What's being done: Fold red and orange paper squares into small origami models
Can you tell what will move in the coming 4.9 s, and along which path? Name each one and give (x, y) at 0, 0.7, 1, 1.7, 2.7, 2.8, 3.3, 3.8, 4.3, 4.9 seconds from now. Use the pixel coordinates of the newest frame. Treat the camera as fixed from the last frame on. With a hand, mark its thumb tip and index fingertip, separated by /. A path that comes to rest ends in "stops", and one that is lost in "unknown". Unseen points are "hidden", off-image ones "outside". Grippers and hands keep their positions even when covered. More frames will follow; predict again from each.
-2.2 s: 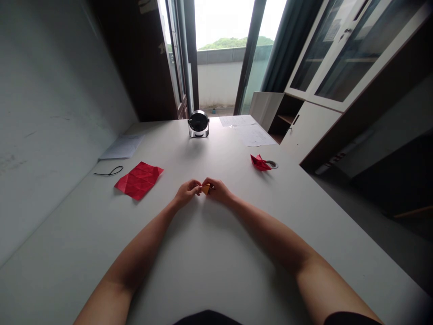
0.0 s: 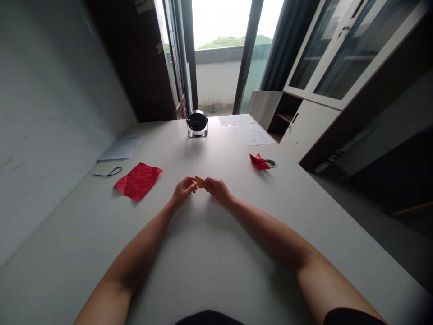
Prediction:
left hand: (197, 185)/(197, 183) (197, 185)/(197, 186) (197, 185)/(198, 185) (200, 187)/(199, 184) (199, 186)/(198, 184) (199, 186)/(198, 185) (197, 187)/(197, 187) (184, 178)/(184, 177) stops

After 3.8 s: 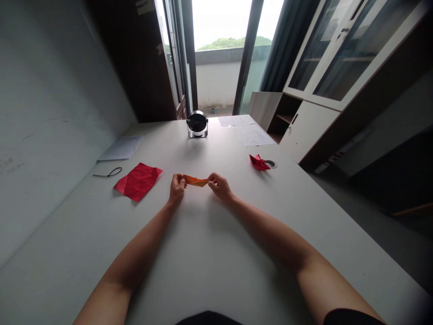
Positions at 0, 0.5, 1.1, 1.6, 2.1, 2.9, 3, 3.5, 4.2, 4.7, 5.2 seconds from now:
left hand: (184, 178)/(183, 178) (185, 177)/(183, 177) (187, 177)/(184, 177) (189, 179)/(187, 179) (196, 184)/(194, 181) (197, 186)/(197, 185) (198, 187)/(197, 186) (196, 186)/(198, 185) (196, 186)/(198, 186) (195, 184)/(197, 183) (193, 182)/(195, 184)
right hand: (211, 183)/(210, 183) (210, 184)/(208, 181) (205, 186)/(204, 184) (207, 183)/(210, 185) (206, 185)/(207, 187) stops

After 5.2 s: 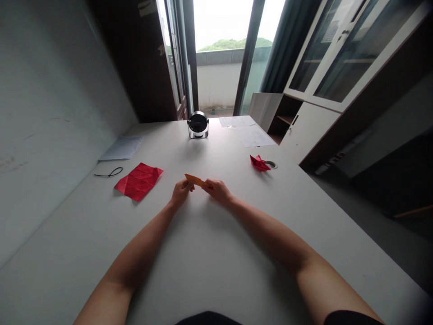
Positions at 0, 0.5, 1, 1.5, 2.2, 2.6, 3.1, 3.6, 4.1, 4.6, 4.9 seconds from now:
orange origami paper: (196, 181) (196, 181) (197, 182) (199, 182) (199, 181) (199, 182) (199, 181) (247, 163) stops
creased red paper square: (139, 181) (139, 181) (139, 181) (139, 181) (139, 181) (139, 181) (139, 181) (139, 181) (148, 177) (193, 174) (198, 175)
left hand: (194, 182)/(195, 185) (191, 180)/(192, 184) (190, 179)/(190, 183) (191, 180)/(191, 181) (192, 181)/(192, 180) (194, 184)/(193, 180) (190, 182)/(190, 180) (175, 178)/(176, 177) (176, 182)/(174, 176) (201, 194)/(206, 190) (192, 185)/(194, 179)
right hand: (204, 187)/(208, 190) (204, 187)/(208, 190) (206, 186)/(207, 187) (207, 186)/(205, 183) (206, 184)/(205, 184) (206, 184)/(205, 184) (209, 182)/(209, 183) (251, 167)/(252, 164) (234, 170)/(232, 169) (217, 179)/(215, 175) (214, 183)/(212, 175)

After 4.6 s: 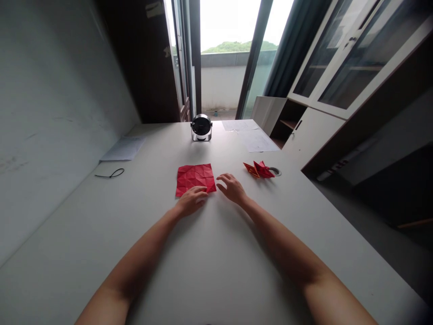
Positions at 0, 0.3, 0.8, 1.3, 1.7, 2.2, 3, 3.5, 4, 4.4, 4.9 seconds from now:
creased red paper square: (196, 180) (201, 180) (204, 186) (205, 190) (205, 187) (205, 187) (210, 190) (209, 188) (204, 189) (201, 190) (200, 189)
left hand: (203, 199)/(208, 195) (193, 190)/(196, 183) (197, 196)/(193, 179) (190, 190)/(192, 185) (188, 183)/(188, 185) (189, 181)/(189, 181) (199, 191)/(200, 182) (198, 187)/(198, 189) (198, 188)/(199, 187) (199, 188)/(198, 182) (196, 185)/(198, 187)
right hand: (219, 184)/(217, 180) (216, 188)/(214, 180) (214, 194)/(212, 179) (216, 191)/(214, 184) (219, 182)/(220, 182) (219, 180)/(218, 178) (219, 180)/(218, 178) (219, 178)/(215, 180) (212, 183)/(209, 180) (208, 191)/(206, 192) (209, 188)/(210, 194)

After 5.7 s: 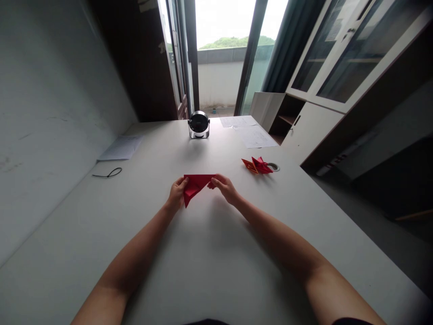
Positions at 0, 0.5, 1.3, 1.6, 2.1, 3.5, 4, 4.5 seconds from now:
creased red paper square: (196, 185) (197, 184) (206, 188) (209, 185) (203, 188) (203, 184) (203, 187) (205, 188)
left hand: (189, 178)/(191, 179) (192, 179)/(196, 179) (196, 183)/(192, 175) (201, 188)/(198, 175) (198, 188)/(199, 180) stops

